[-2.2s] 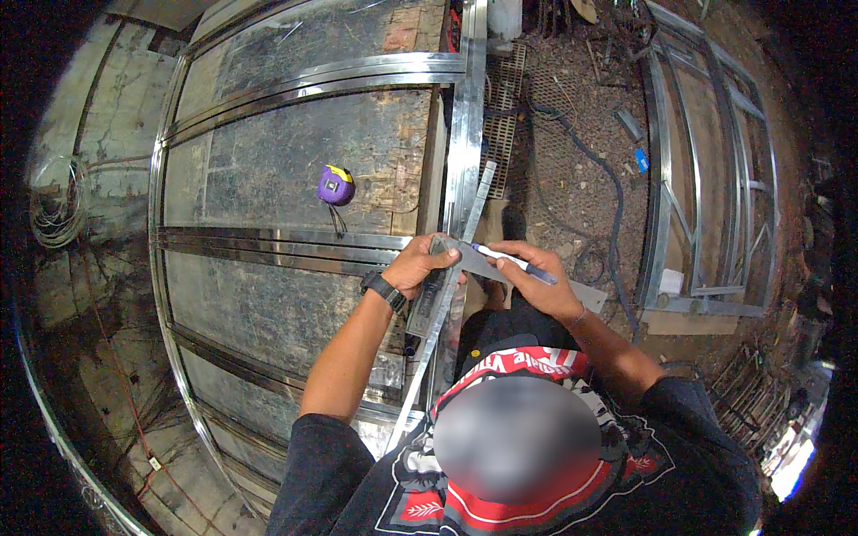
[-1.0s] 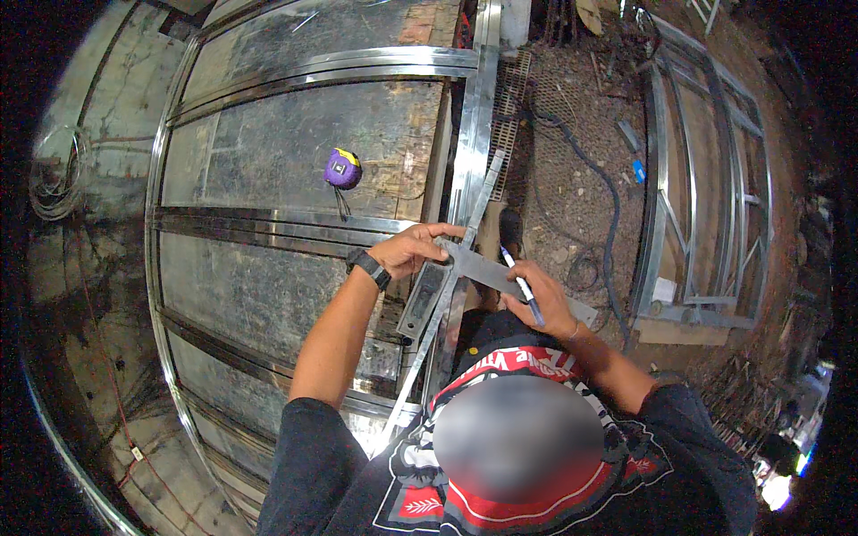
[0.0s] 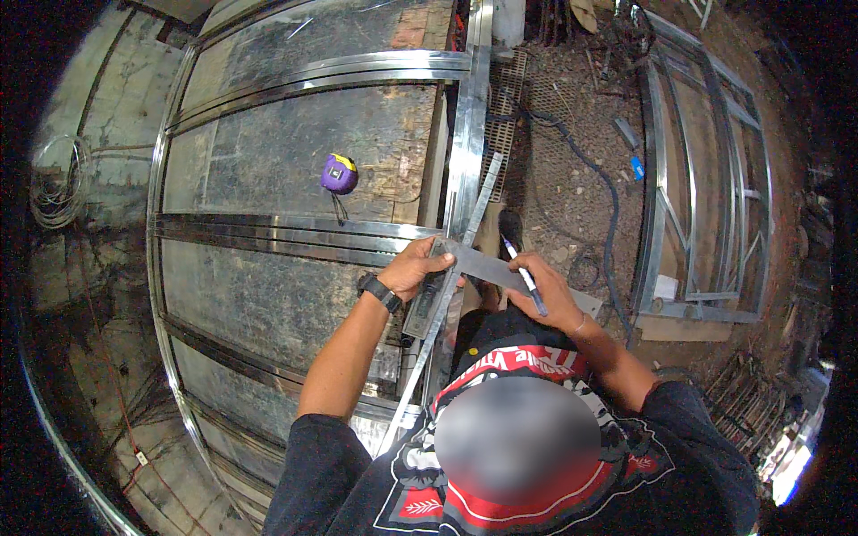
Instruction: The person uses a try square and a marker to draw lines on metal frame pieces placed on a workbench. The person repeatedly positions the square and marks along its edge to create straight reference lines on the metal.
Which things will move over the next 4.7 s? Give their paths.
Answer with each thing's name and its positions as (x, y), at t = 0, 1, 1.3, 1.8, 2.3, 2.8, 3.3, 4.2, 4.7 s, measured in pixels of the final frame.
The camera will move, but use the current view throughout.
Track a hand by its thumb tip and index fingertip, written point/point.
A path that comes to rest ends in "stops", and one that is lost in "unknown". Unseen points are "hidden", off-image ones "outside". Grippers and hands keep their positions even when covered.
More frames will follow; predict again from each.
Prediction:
white and blue marker pen: (526, 276) (525, 275) (526, 276) (514, 266) (509, 264) (537, 281) (529, 295) (527, 300) (525, 306)
left hand: (455, 257)/(458, 251) (454, 255)/(457, 252) (455, 256)/(458, 252) (455, 256)/(458, 252) (456, 255)/(459, 254) (454, 257)/(457, 252) (435, 254)/(457, 253) (446, 274)/(454, 268) (446, 279)/(451, 268)
right hand: (511, 293)/(515, 265) (512, 293)/(515, 266) (513, 290)/(517, 267) (499, 267)/(491, 251) (497, 265)/(488, 251) (518, 287)/(527, 259) (516, 307)/(520, 284) (512, 311)/(516, 286) (513, 315)/(516, 292)

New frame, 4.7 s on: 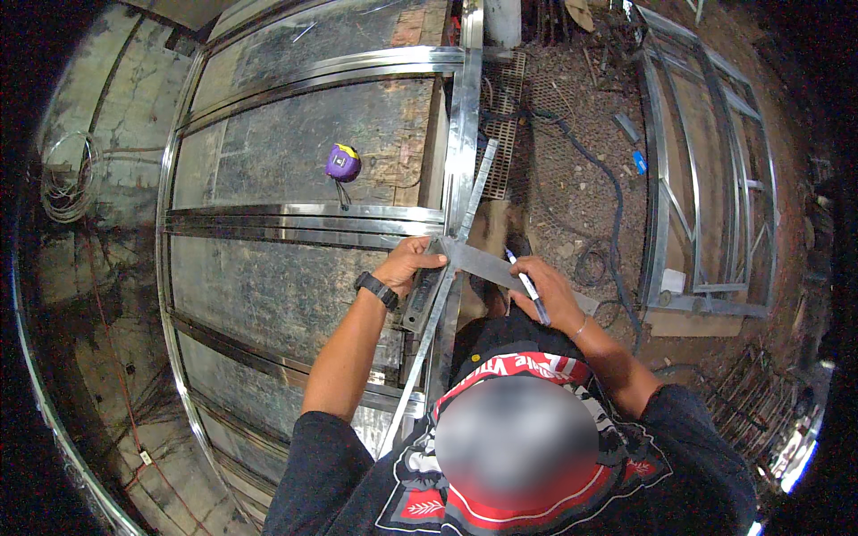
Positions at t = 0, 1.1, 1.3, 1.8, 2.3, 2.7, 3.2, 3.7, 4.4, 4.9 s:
white and blue marker pen: (527, 285) (518, 263) (511, 270) (504, 278) (508, 272) (514, 272) (508, 261) (528, 264) (555, 255) (563, 258)
right hand: (515, 295)/(517, 271) (501, 268)/(503, 242) (496, 278)/(499, 249) (499, 287)/(492, 263) (495, 282)/(497, 254) (496, 272)/(492, 253) (488, 260)/(480, 249) (509, 260)/(505, 243) (542, 255)/(540, 236) (548, 262)/(547, 238)

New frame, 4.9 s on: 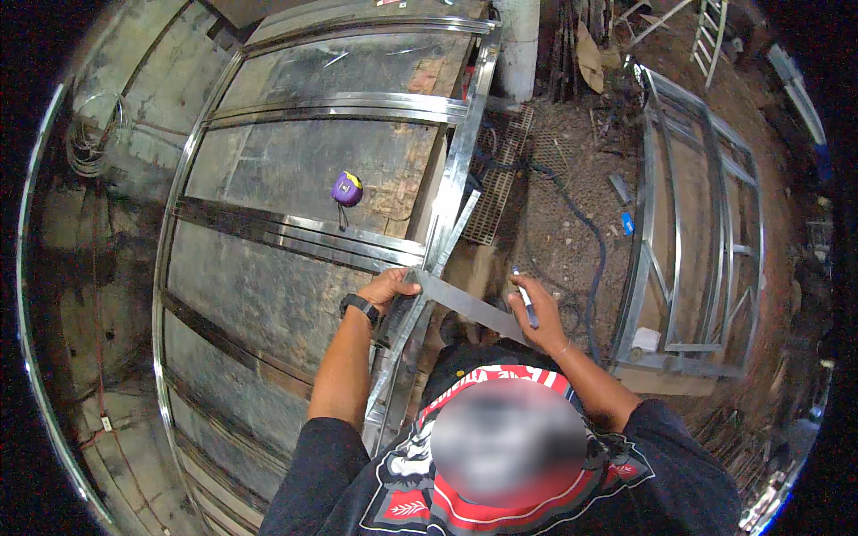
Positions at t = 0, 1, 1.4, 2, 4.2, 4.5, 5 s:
steel try square: (444, 292) (434, 311) (437, 311) stops
white and blue marker pen: (526, 299) (497, 341) (493, 340) (496, 339) (473, 313) (471, 310) (486, 330)
left hand: (420, 290)/(426, 279) (416, 274)/(429, 287) (419, 304)/(427, 297) (424, 300)/(428, 294) stops
right hand: (511, 301)/(514, 280) (484, 352)/(488, 326) (480, 349)/(485, 324) (482, 348)/(488, 323) (456, 312)/(455, 301) (456, 311)/(455, 301) (471, 337)/(480, 315)

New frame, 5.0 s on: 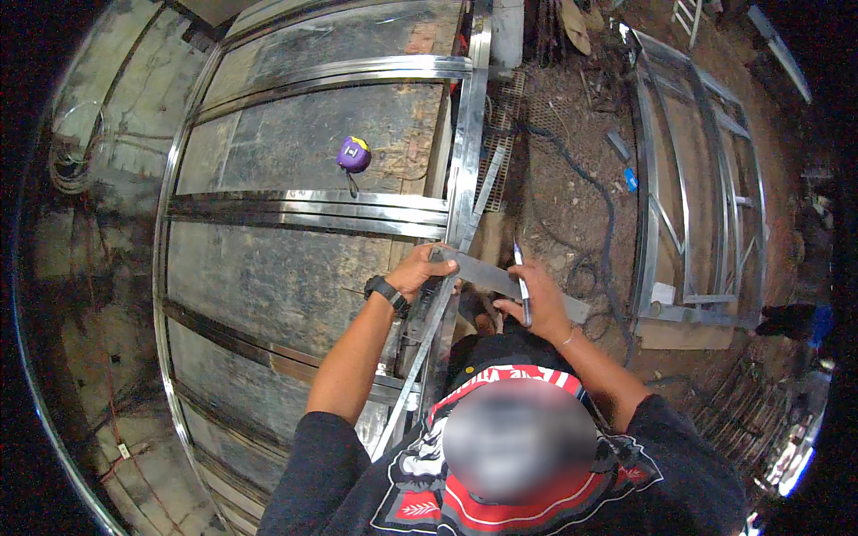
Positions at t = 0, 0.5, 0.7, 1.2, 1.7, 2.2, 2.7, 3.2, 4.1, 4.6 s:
steel try square: (472, 271) (461, 295) (462, 297) (452, 311) (464, 281) (471, 297) (449, 288) stops
white and blue marker pen: (523, 284) (519, 312) (522, 314) (512, 334) (532, 318) (534, 324) (503, 315) (502, 314) stops
left hand: (457, 262)/(457, 256) (441, 239)/(452, 259) (413, 260)/(419, 268) (424, 370)/(387, 353) (413, 352)/(398, 337) (394, 319)/(414, 320) (430, 284)/(435, 280) (430, 288)/(436, 286) stops
right hand: (507, 294)/(515, 269) (511, 324)/(511, 305) (512, 328)/(513, 308) (502, 346)/(504, 327) (512, 325)/(520, 306) (516, 334)/(521, 313) (491, 325)/(495, 305) (489, 326)/(492, 303) (492, 321)/(494, 297) (493, 319)/(494, 297)

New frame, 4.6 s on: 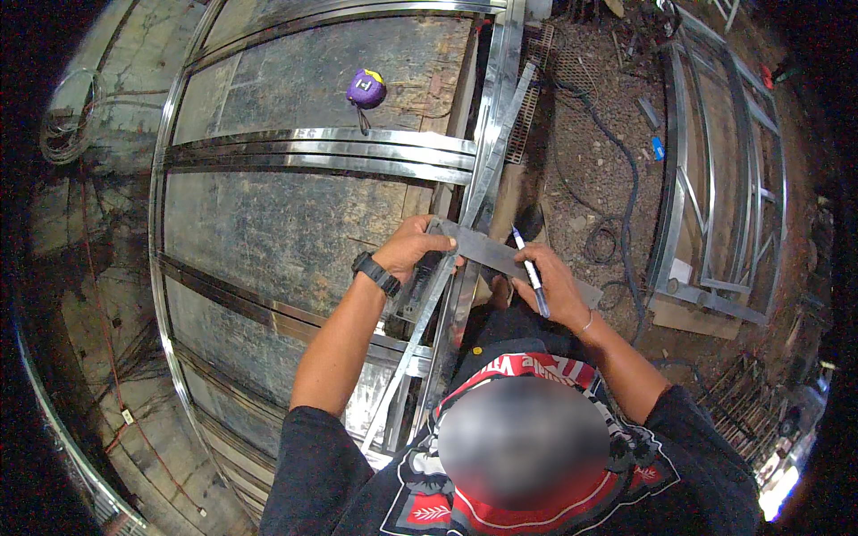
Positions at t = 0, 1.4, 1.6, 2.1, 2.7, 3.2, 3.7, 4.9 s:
steel try square: (469, 244) (468, 246) (467, 246) (470, 246) (472, 247) (472, 250) (455, 262) (465, 260)
white and blue marker pen: (531, 271) (513, 259) (511, 257) (513, 253) (521, 260) (540, 286) (524, 291) (539, 291)
left hand: (456, 243)/(456, 234) (454, 239)/(455, 236) (455, 238)/(457, 237) (456, 239)/(458, 238) (458, 241)/(459, 236) (445, 221)/(456, 230) (422, 233)/(440, 243) (437, 240)/(449, 252)
right hand: (519, 282)/(521, 258) (499, 261)/(492, 239) (498, 261)/(491, 238) (499, 258)/(492, 236) (508, 262)/(501, 241) (529, 294)/(533, 273) (513, 301)/(516, 281) (524, 303)/(531, 280)

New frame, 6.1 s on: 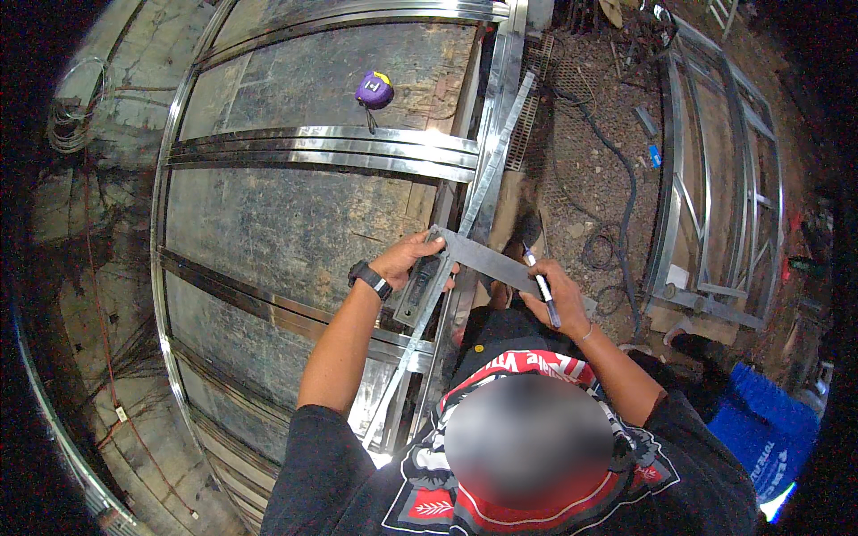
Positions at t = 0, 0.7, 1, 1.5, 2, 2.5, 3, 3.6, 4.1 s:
steel try square: (466, 252) (468, 250) (468, 249) (468, 250) (466, 249) (467, 249) (463, 273) (467, 266) (468, 265)
white and blue marker pen: (542, 284) (541, 283) (542, 282) (519, 255) (508, 252) (535, 266) (527, 303) (532, 296) (534, 295)
left hand: (441, 238)/(452, 246) (443, 237)/(452, 246) (445, 237)/(452, 244) (445, 236)/(451, 247) (445, 237)/(451, 246) (445, 238)/(451, 246) (430, 237)/(453, 254) (448, 258)/(453, 257) (450, 257)/(452, 257)
right hand: (527, 297)/(534, 272) (527, 296)/(535, 271) (527, 294)/(534, 270) (501, 253)/(493, 239) (489, 252)/(483, 237) (513, 267)/(518, 243) (516, 311)/(516, 286) (519, 307)/(522, 283) (522, 304)/(523, 280)

